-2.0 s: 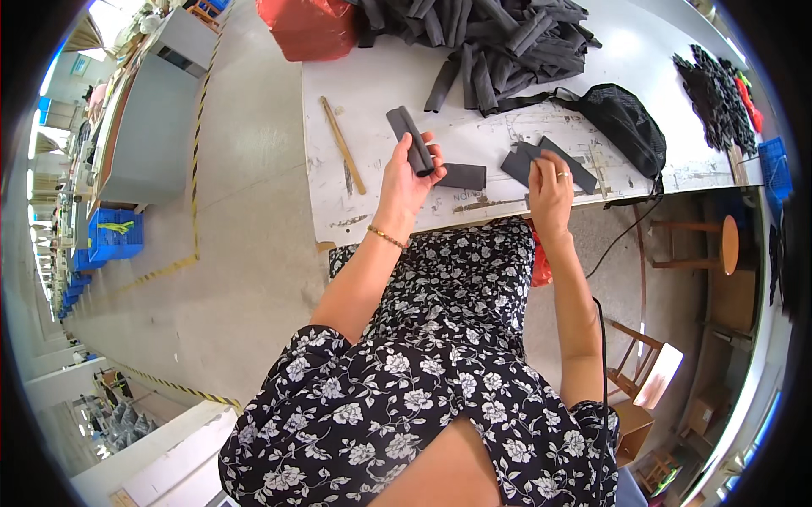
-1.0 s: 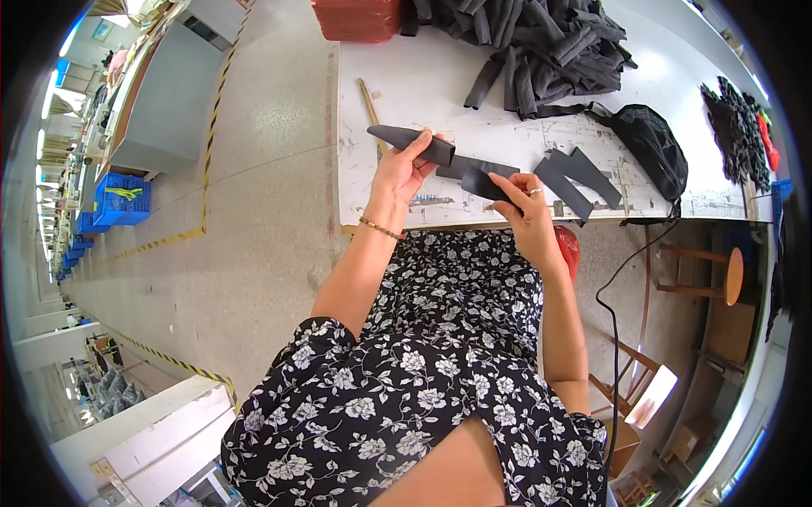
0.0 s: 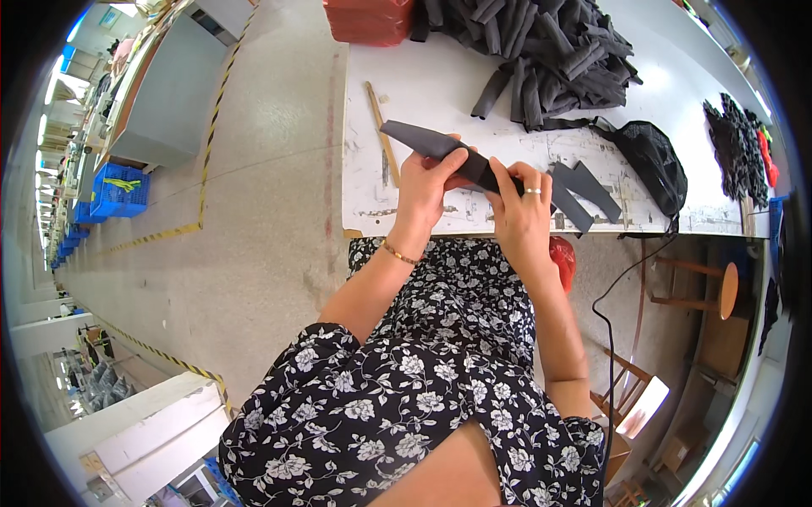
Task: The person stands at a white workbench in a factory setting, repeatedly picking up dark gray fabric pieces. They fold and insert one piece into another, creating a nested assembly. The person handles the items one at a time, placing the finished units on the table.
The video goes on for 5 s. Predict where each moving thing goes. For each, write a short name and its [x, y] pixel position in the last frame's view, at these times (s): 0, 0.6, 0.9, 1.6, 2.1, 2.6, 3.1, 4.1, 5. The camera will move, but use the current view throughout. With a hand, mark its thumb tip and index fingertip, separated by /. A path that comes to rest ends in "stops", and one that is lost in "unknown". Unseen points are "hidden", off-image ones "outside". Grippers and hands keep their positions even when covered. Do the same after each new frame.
dark gray fabric sleeve: [425, 142] [431, 144] [427, 142] [432, 148] [429, 150] [432, 151] [431, 152] [452, 177] [479, 186]
dark gray fabric sleeve: [491, 91] [491, 91] [491, 91] [491, 91] [491, 91] [491, 91] [491, 91] [491, 91] [474, 94]
left hand: [462, 150]/[460, 139] [458, 147]/[478, 149] [456, 149]/[476, 150] [433, 129]/[454, 126] [432, 133]/[452, 130] unknown
right hand: [496, 196]/[496, 163] [474, 204]/[481, 190] [473, 198]/[478, 190] [483, 193]/[487, 188] [481, 190]/[483, 185] [480, 189]/[481, 184] [477, 191]/[482, 183] [495, 200]/[499, 191] [556, 219]/[557, 208]

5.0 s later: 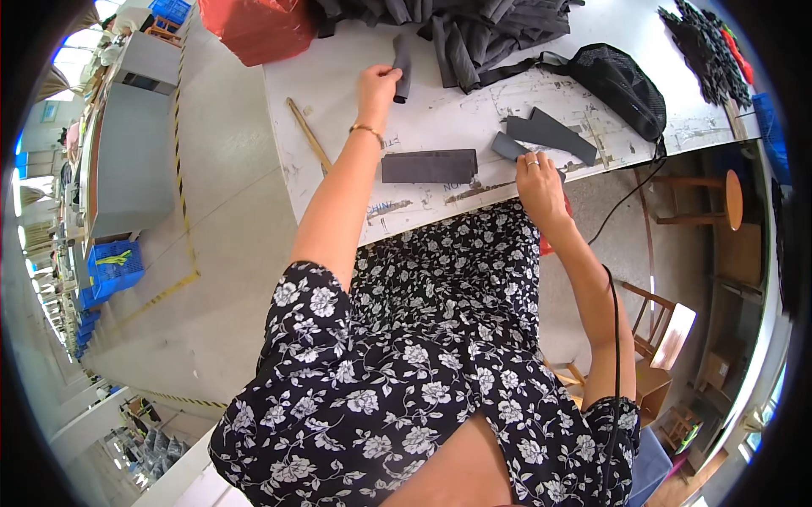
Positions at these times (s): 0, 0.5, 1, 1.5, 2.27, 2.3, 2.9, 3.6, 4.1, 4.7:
dark gray fabric sleeve: [401, 70] [381, 108] [383, 120] [384, 127] [383, 138] [383, 138] [388, 140] [352, 141] [362, 155] [366, 150]
flat dark gray insert strip: [520, 153] [481, 143] [440, 172] [446, 176] [442, 177] [441, 177] [444, 167] [406, 180] [403, 183] hidden
left hand: [402, 70]/[395, 70] [376, 110]/[388, 110] [381, 123]/[393, 117] [389, 123]/[398, 120] [385, 133]/[395, 126] [385, 134]/[395, 127] [394, 137]/[400, 128] [395, 138]/[400, 113] [372, 140]/[394, 136] [402, 146]/[427, 142]
right hand: [526, 176]/[524, 164] [486, 157]/[500, 139] [454, 190]/[457, 150] [462, 189]/[463, 169] [451, 188]/[465, 182] [452, 188]/[464, 179] [452, 167]/[446, 150] [420, 187]/[422, 147] [422, 196]/[423, 180] [427, 186]/[427, 171]

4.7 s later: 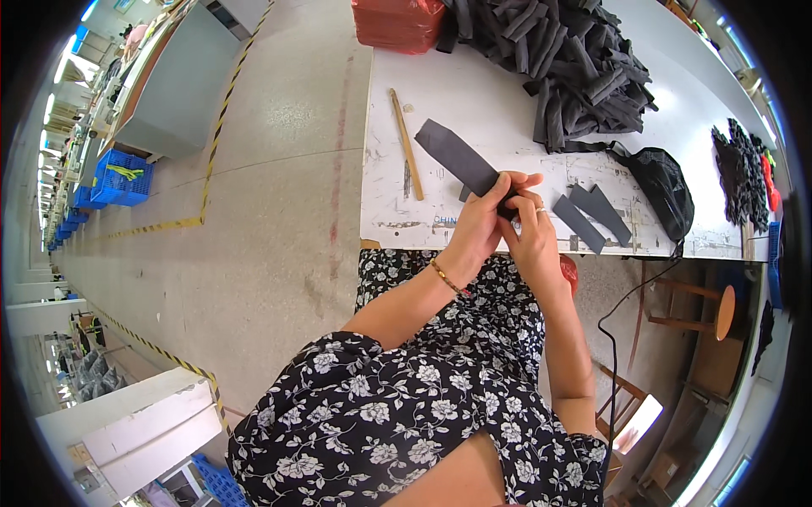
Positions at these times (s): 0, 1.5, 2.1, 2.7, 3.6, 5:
dark gray fabric sleeve: [466, 166] [472, 175] [466, 165] [474, 182] [480, 190] [486, 199]
left hand: [502, 175]/[522, 180] [485, 162]/[503, 157] [468, 144]/[491, 133] [440, 157]/[448, 151] [448, 164]/[455, 170] [450, 170]/[454, 169]
right hand: [504, 217]/[512, 205] [511, 216]/[516, 208] [513, 189]/[518, 182] [514, 207]/[522, 201] [502, 230]/[502, 219] [538, 216]/[526, 208]

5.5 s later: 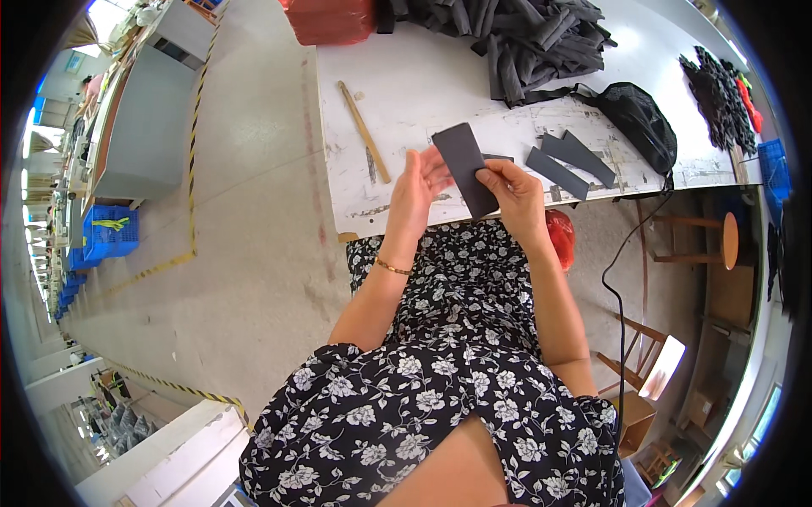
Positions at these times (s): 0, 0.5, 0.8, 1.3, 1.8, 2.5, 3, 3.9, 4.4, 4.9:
dark gray fabric sleeve: [467, 170] [451, 190] [447, 192] [421, 183] [471, 166] [484, 164] stops
dark gray fabric sleeve: [495, 71] [495, 71] [495, 71] [495, 71] [495, 71] [495, 71] [464, 85] [462, 125] [454, 127] [458, 131]
flat dark gray insert strip: [557, 174] [557, 174] [557, 174] [557, 174] [557, 174] [553, 171] [573, 145] [520, 160] [530, 161] [534, 155]
left hand: [422, 149]/[447, 148] [446, 150]/[459, 148] [447, 150]/[458, 147] [396, 139]/[406, 135] [459, 159]/[444, 136] [488, 77]/[477, 73] [459, 83]/[462, 89] [464, 129]/[469, 118] [454, 116]/[461, 122] [463, 121]/[466, 129]
right hand: [479, 177]/[478, 168] [468, 186]/[467, 177] [465, 186]/[463, 180] [467, 200]/[467, 198] [510, 167]/[514, 161] [552, 185]/[558, 170] [574, 160]/[571, 146] [500, 175]/[504, 141] [520, 176]/[518, 153] [526, 169]/[519, 148]

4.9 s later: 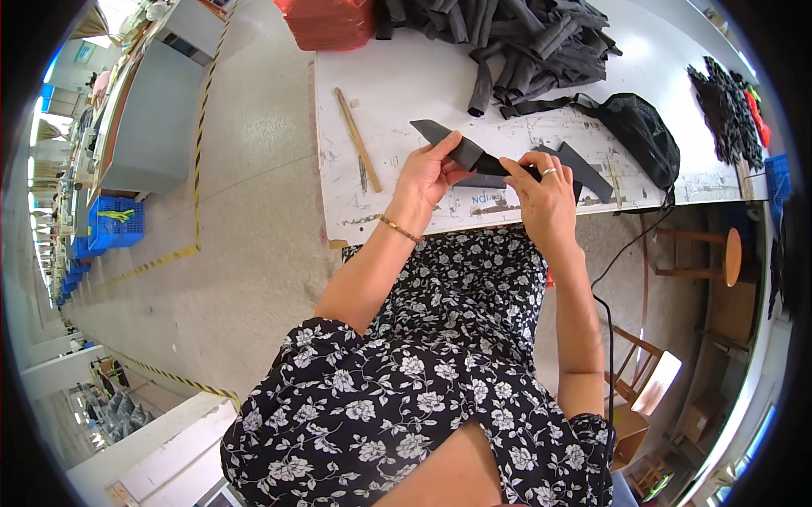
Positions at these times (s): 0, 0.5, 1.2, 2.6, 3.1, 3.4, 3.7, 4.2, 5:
dark gray fabric sleeve: [448, 143] [446, 135] [437, 132] [436, 149] [433, 147] [439, 155] [432, 161] [441, 168] [466, 177]
left hand: [454, 132]/[458, 139] [462, 128]/[461, 132] [479, 152]/[462, 129] [444, 131]/[466, 128] [432, 127]/[457, 119] [416, 132]/[437, 115] [395, 142]/[403, 138] [394, 141]/[403, 134] [484, 81]/[466, 80]
right hand: [514, 183]/[508, 162] [516, 182]/[511, 162] [494, 182]/[503, 148] [487, 184]/[491, 182] [477, 175]/[484, 177] [481, 169]/[484, 168] [478, 181]/[486, 174] [488, 177]/[493, 174] [565, 174]/[568, 158]

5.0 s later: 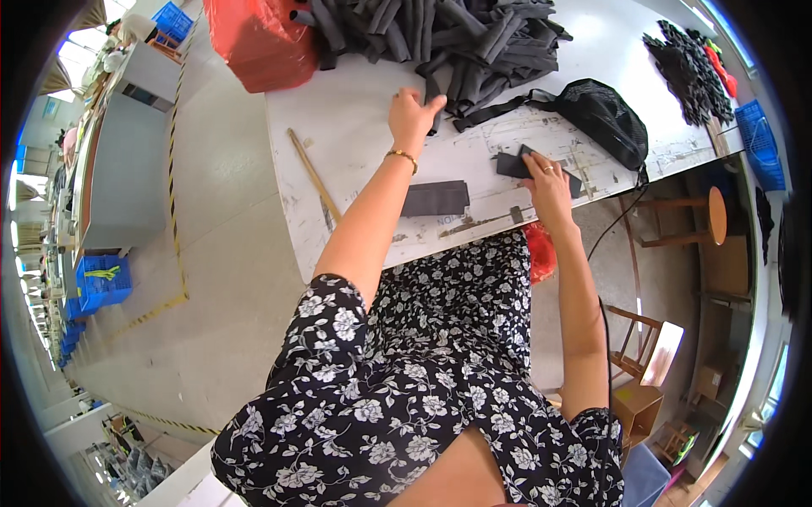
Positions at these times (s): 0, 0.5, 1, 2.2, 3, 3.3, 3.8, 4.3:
dark gray fabric sleeve: [433, 105] [404, 131] [387, 159] [394, 169] [387, 177] [387, 179] [402, 178] [400, 178]
flat dark gray insert strip: [530, 171] [524, 178] [461, 203] [451, 215] hidden hidden hidden hidden
left hand: [438, 95]/[420, 98] [401, 129]/[401, 127] [392, 146]/[398, 148] [419, 169]/[419, 148] [422, 173]/[437, 170] [414, 170]/[430, 166] [389, 149]/[407, 138] [390, 151]/[407, 140]
right hand: [531, 178]/[532, 161] [529, 180]/[528, 168] [461, 215]/[474, 194] [452, 215]/[463, 178] [446, 219]/[450, 209] [448, 219]/[452, 210] [461, 205]/[466, 201] [456, 204]/[461, 201]

